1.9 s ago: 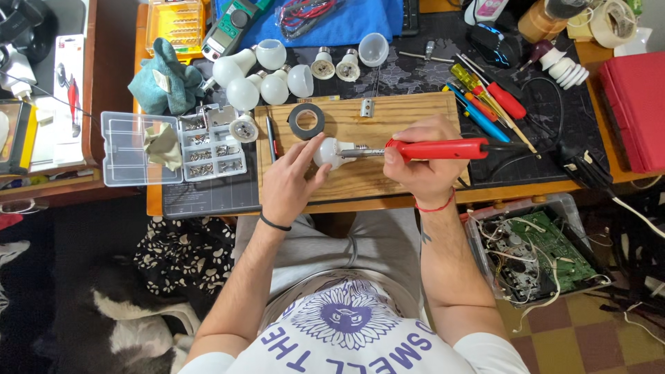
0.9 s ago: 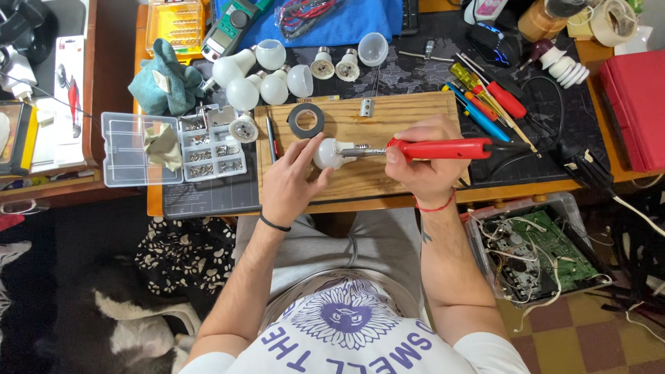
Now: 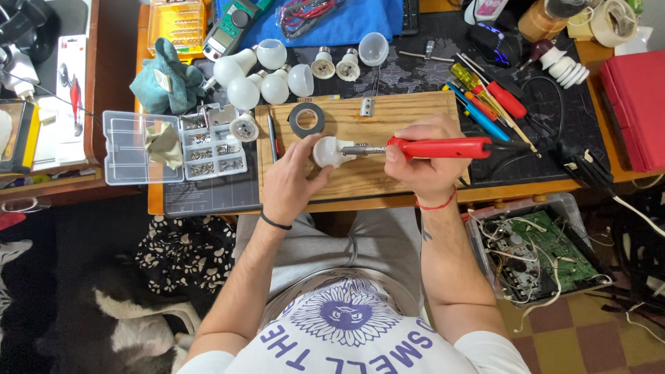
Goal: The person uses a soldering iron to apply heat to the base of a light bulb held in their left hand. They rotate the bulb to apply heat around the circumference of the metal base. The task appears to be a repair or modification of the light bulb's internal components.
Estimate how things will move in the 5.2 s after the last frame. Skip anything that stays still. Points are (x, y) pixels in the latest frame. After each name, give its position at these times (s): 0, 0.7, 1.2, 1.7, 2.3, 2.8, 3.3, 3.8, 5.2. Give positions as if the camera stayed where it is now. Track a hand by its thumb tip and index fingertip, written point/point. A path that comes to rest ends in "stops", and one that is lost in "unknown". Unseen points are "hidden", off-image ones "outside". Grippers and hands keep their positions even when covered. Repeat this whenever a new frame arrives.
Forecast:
right hand: (387, 143)/(401, 138) (380, 144)/(392, 140) (388, 143)/(403, 135) (380, 144)/(396, 140) (379, 138)/(394, 132) (410, 133)/(402, 131) (416, 130)/(410, 140) (406, 129)/(401, 138) (405, 129)/(404, 138)

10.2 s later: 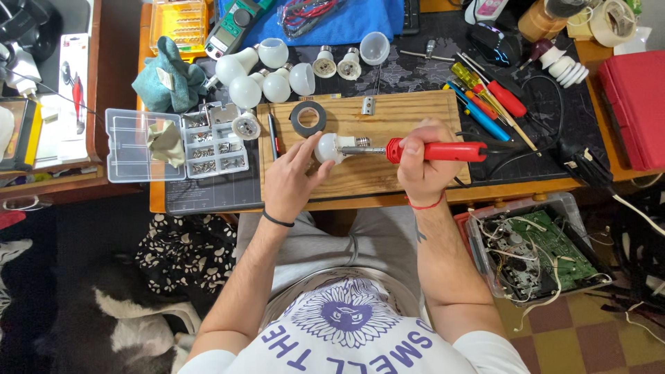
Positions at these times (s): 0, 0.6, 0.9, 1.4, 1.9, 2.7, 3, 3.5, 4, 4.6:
red-handled soldering iron: (412, 151) (415, 154) (417, 154) (416, 154) (419, 156) (419, 159) (425, 159) (420, 160) (422, 157) (424, 153)
right hand: (413, 137)/(405, 147) (417, 140)/(411, 150) (419, 138)/(412, 149) (417, 140)/(411, 150) (423, 142)/(415, 152) (421, 145)/(416, 154) (431, 145)/(423, 154) (422, 148)/(416, 157) (428, 144)/(420, 152) (429, 137)/(421, 149)

